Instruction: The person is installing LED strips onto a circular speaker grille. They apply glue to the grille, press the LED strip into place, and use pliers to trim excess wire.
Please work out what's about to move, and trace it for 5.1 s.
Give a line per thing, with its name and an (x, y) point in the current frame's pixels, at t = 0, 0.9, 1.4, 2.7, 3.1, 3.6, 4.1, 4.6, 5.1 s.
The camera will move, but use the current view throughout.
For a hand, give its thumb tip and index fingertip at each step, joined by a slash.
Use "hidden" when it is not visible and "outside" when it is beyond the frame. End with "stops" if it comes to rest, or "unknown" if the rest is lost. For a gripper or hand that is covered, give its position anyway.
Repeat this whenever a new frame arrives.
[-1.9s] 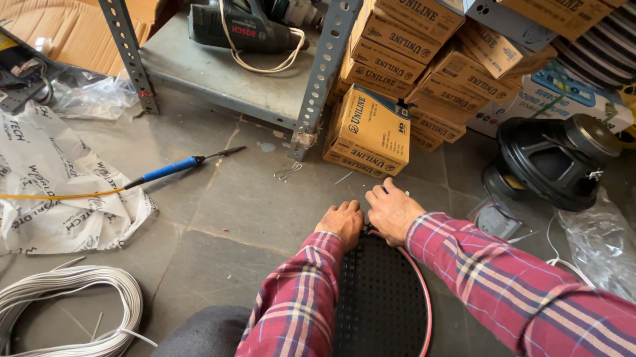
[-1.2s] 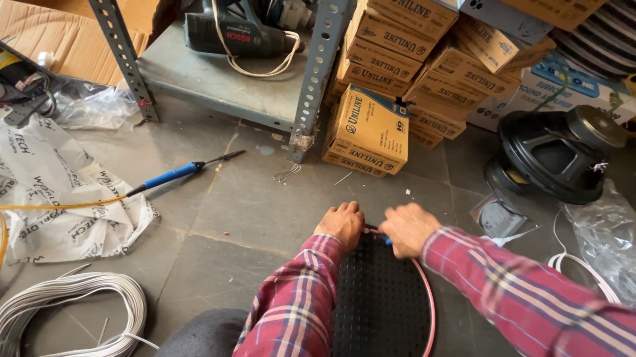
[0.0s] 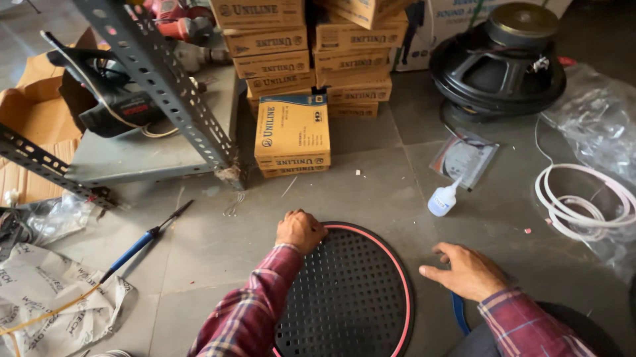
pink LED strip with white lead wire: (330, 226) (313, 234) (305, 234) (303, 230) (304, 230) (302, 230) stops
left hand: (324, 231)/(319, 230) (276, 248)/(266, 246) (279, 243)/(279, 241) (278, 248)/(290, 235) (277, 249)/(293, 235) (276, 248)/(295, 233) (276, 255)/(303, 235) (272, 257)/(302, 236) (270, 258)/(301, 235)
right hand: (424, 271)/(441, 250) (411, 274)/(419, 250) (339, 249)/(339, 242) (318, 228)/(318, 223) (329, 224)/(323, 216) (316, 232)/(313, 227) stops

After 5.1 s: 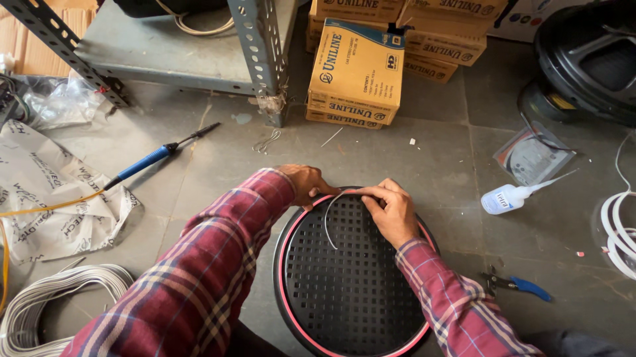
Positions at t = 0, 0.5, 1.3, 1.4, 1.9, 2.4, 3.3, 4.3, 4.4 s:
left hand: (305, 212)/(344, 196) (319, 195)/(346, 194) (327, 198)/(349, 193) (323, 196)/(348, 192) (330, 197)/(332, 188) (333, 195)/(337, 188) stops
right hand: (364, 199)/(360, 190) (361, 195)/(364, 189) (370, 192)/(371, 186) (371, 193)/(371, 185) (371, 196)/(368, 189) (361, 192)/(361, 187) (366, 191)/(363, 181) (372, 201)/(383, 205) (383, 204)/(394, 206)

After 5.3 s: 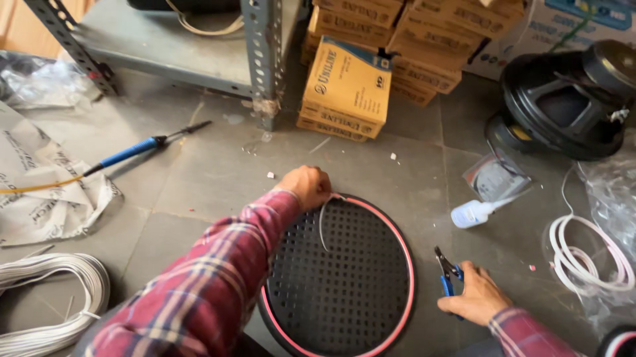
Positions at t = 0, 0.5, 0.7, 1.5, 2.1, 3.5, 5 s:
blue-handled cutting pliers: (448, 275) (359, 189) (346, 174) (349, 197) (335, 190) (335, 186) (413, 202)
pink LED strip with white lead wire: (337, 196) (333, 192) (329, 186) (326, 176) (324, 174) (327, 174) (343, 202)
left hand: (332, 194)/(328, 191) (333, 191)/(325, 190) (327, 184)/(325, 181) (325, 175)/(319, 176) (326, 173)/(322, 175) (323, 176)/(321, 176) (333, 202)/(331, 197)
right hand: (444, 300)/(464, 271) (373, 204)/(364, 168) (365, 184)/(354, 165) (352, 209)/(351, 186) (338, 203)/(340, 182) (341, 200)/(333, 184) (344, 235)/(351, 234)

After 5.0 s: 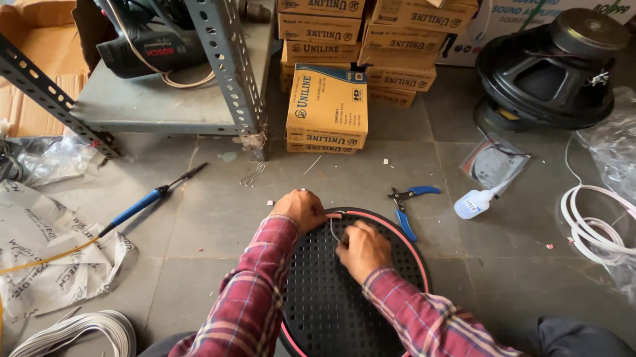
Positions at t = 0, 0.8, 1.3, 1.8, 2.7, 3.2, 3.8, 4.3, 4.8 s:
small glue bottle with long nozzle: (474, 203) (474, 203) (474, 203) (474, 203) (474, 203) (474, 203) (470, 204) (447, 209) (410, 249)
left hand: (325, 217)/(323, 213) (323, 218)/(322, 210) (318, 218)/(328, 213) (319, 214)/(333, 214) (319, 217)/(334, 212) (318, 218)/(332, 212) (316, 219)/(332, 212) (318, 218)/(332, 215) (312, 222)/(330, 216)
right hand: (340, 247)/(347, 245) (375, 248)/(378, 243) (379, 260)/(384, 250) (429, 229)/(433, 226) (317, 175)/(325, 183) (458, 221)/(461, 227) (453, 214)/(471, 197) (440, 222)/(447, 205) (409, 260)/(411, 240)

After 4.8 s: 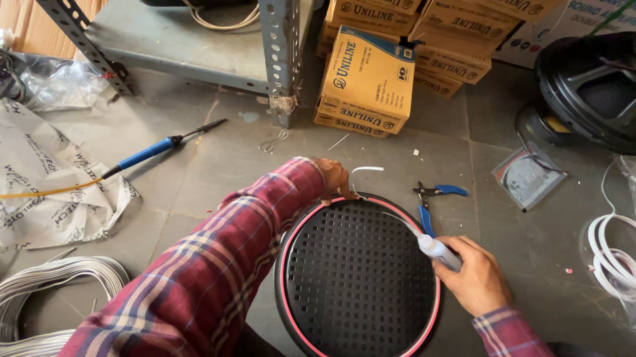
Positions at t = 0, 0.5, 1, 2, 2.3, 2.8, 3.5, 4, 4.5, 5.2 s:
small glue bottle with long nozzle: (439, 252) (418, 228) (409, 216) (398, 206) (397, 205) (408, 205) (419, 205) (498, 235) (511, 246) (514, 244)
right hand: (437, 263)/(441, 243) (424, 240)/(423, 220) (418, 231)/(420, 211) (414, 221)/(410, 202) (415, 218)/(409, 202) (424, 220)/(421, 197) (437, 216)/(434, 198) (487, 247)/(501, 235) (496, 253)/(514, 245) (579, 337)/(618, 323)

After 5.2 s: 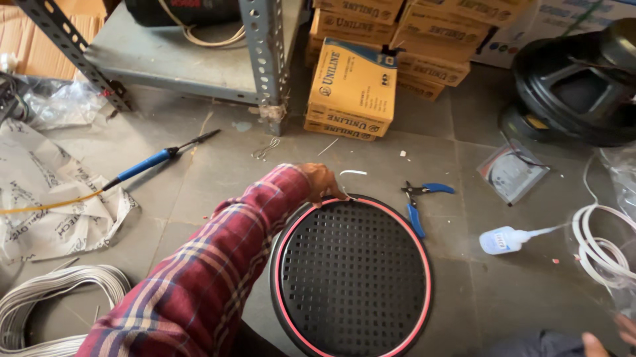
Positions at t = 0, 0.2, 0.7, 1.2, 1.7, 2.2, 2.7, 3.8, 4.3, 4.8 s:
left hand: (323, 206)/(344, 200) (313, 205)/(336, 195) (307, 218)/(296, 213) (299, 224)/(286, 213) (286, 242)/(273, 237) (288, 242)/(275, 243) (293, 232)/(272, 242) (316, 215)/(301, 210) (334, 205)/(319, 202) (350, 201)/(332, 195)
right hand: (572, 327)/(609, 311) (577, 332)/(606, 317) (570, 323)/(593, 311) (572, 328)/(593, 317) (574, 329)/(599, 318) (586, 335)/(609, 324) (589, 339)/(602, 326) (583, 340)/(591, 329) (588, 340)/(596, 330) (582, 338)/(588, 326)

